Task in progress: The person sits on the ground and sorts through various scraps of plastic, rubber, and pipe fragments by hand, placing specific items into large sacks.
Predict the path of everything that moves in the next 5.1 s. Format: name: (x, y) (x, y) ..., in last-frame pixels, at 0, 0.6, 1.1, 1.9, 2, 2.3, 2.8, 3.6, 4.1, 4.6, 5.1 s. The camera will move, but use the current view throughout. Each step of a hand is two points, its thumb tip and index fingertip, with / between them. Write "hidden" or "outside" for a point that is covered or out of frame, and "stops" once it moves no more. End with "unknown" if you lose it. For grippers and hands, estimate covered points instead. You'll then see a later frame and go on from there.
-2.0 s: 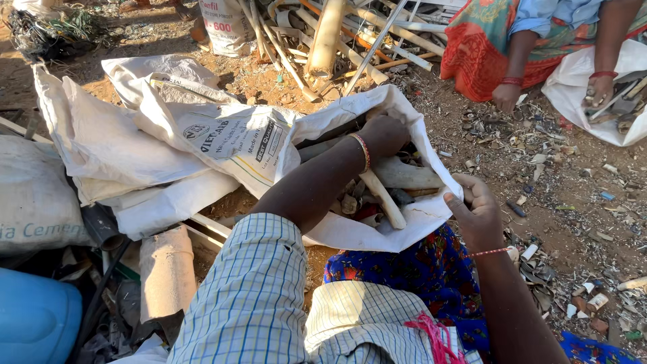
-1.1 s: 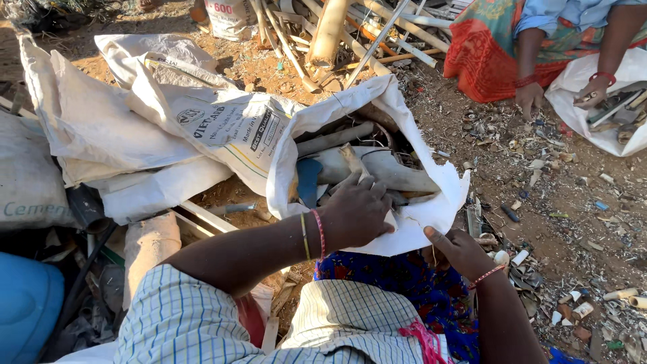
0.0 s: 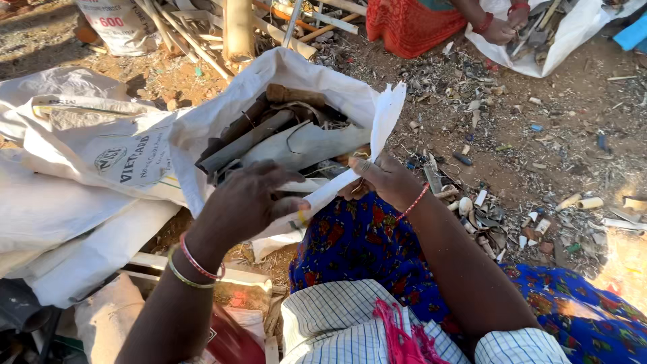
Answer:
white woven sack of pipe scraps: (283, 147) (270, 146) (308, 190) stops
handful of scraps with grey piece and white strip: hidden hidden hidden hidden hidden (479, 207) (508, 204) (500, 203) (510, 219) (497, 205) (500, 203)
left hand: (301, 205)/(296, 184) (377, 178)/(366, 128) (504, 247)/(497, 217) (481, 209)/(475, 204) (479, 212)/(473, 206) (486, 213)/(482, 209) (515, 190)/(508, 197) (499, 198)/(488, 198) (527, 221)/(512, 222) (508, 199)/(502, 196) (510, 201)/(501, 192)
right hand: (357, 159)/(348, 164) (413, 206)/(398, 212) (562, 237)/(554, 238) (494, 236)/(493, 214) (497, 238)/(491, 215) (535, 229)/(543, 236) (521, 224)/(524, 214) (518, 238)/(516, 227) (522, 230)/(536, 210) (555, 247)/(556, 236) (490, 292)/(501, 278)

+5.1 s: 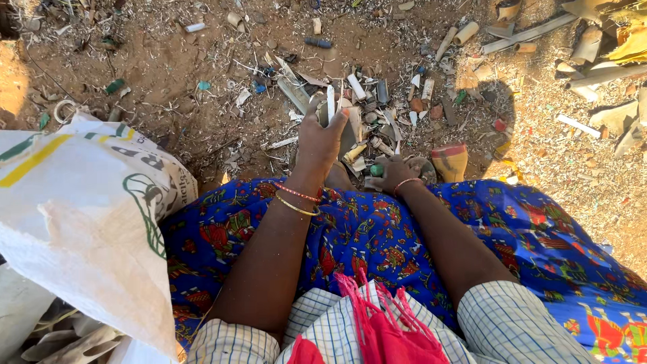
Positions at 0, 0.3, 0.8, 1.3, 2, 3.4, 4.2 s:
handful of scraps with grey piece and white strip: (338, 116) (338, 117) (336, 113) (332, 108) (332, 99) stops
handful of scraps with green cap, yellow fitting and white disc: (377, 170) (378, 164) (380, 164) (408, 133) (405, 136) (384, 125) hidden
left hand: (345, 112)/(334, 99) (347, 113)/(333, 100) (345, 110)/(330, 97) (340, 106)/(324, 92) (342, 101)/(323, 86) stops
right hand: (374, 184)/(379, 163) (373, 171)/(379, 154) (374, 175)/(373, 156) (397, 137)/(401, 128) (393, 144)/(394, 134) (369, 134)/(375, 124) (352, 150)/(356, 134)

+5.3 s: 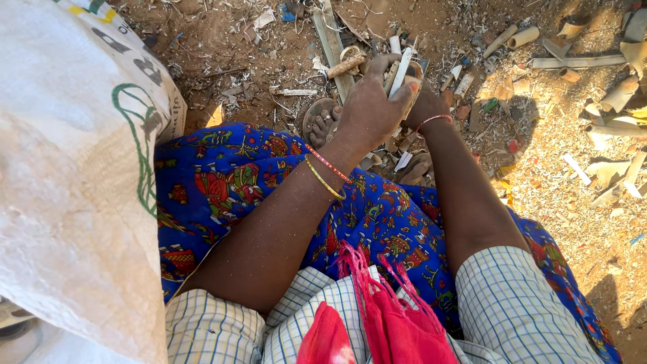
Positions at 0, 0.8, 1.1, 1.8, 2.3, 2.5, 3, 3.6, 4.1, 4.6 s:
handful of scraps with grey piece and white strip: (402, 76) (403, 77) (404, 100) (394, 112) outside outside (63, 295) stops
handful of scraps with green cap, yellow fitting and white disc: (421, 96) (433, 101) (452, 169) (522, 152) hidden hidden outside outside hidden hidden
handful of beige shards and threaded fitting: hidden hidden hidden hidden hidden hidden hidden (408, 113) (435, 102) (432, 76)
left hand: (415, 85)/(397, 58) (411, 91)/(393, 65) (415, 108)/(409, 89) (412, 127)/(421, 118) unknown
right hand: (400, 111)/(409, 96) (435, 129)/(431, 115) (452, 197)/(457, 170) (566, 183)/(528, 180) unknown

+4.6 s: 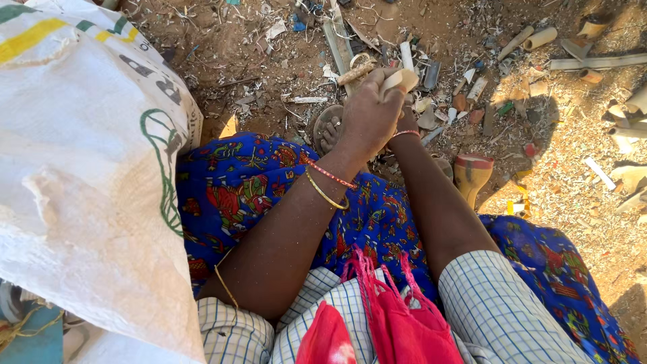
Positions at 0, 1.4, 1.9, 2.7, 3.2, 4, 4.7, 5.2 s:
handful of beige shards and threaded fitting: (398, 81) (380, 74) (420, 118) (399, 93) (402, 95) (406, 85) (387, 73) (388, 79)
long flat grey plastic strip: (340, 51) (340, 51) (340, 51) (340, 51) (340, 51) (340, 51) (359, 90) (409, 61)
left hand: (398, 89)/(397, 74) (390, 78)/(386, 74) (434, 108)/(426, 110) (419, 110)/(401, 100) (430, 107)/(407, 98) (422, 100)/(391, 89) (414, 83)/(389, 63) (412, 88)/(385, 68)
right hand: (375, 95)/(370, 84) (375, 117)/(381, 102) (452, 106)/(453, 95) (458, 114)/(455, 112) (432, 96)/(428, 88) (368, 151)/(369, 127) (383, 158)/(401, 143) (451, 122)/(453, 110)

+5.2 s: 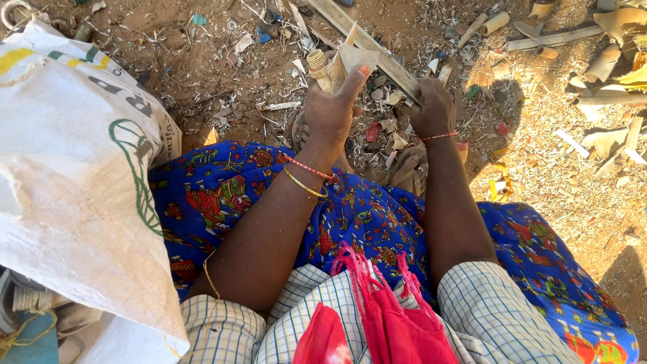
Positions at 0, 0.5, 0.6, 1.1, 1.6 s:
handful of beige shards and threaded fitting: (341, 67) (342, 78) (343, 78) (344, 74) (349, 77)
long flat grey plastic strip: (372, 51) (426, 51) (439, 58) (541, 180) hidden
left hand: (361, 71)/(337, 57) (368, 84)/(348, 69) (367, 85)/(346, 71) (368, 85)/(347, 65) (371, 86)/(351, 68)
right hand: (415, 103)/(415, 91) (407, 94)/(404, 92) (409, 103)/(403, 96) (530, 152)/(513, 152) (435, 160)/(468, 153)

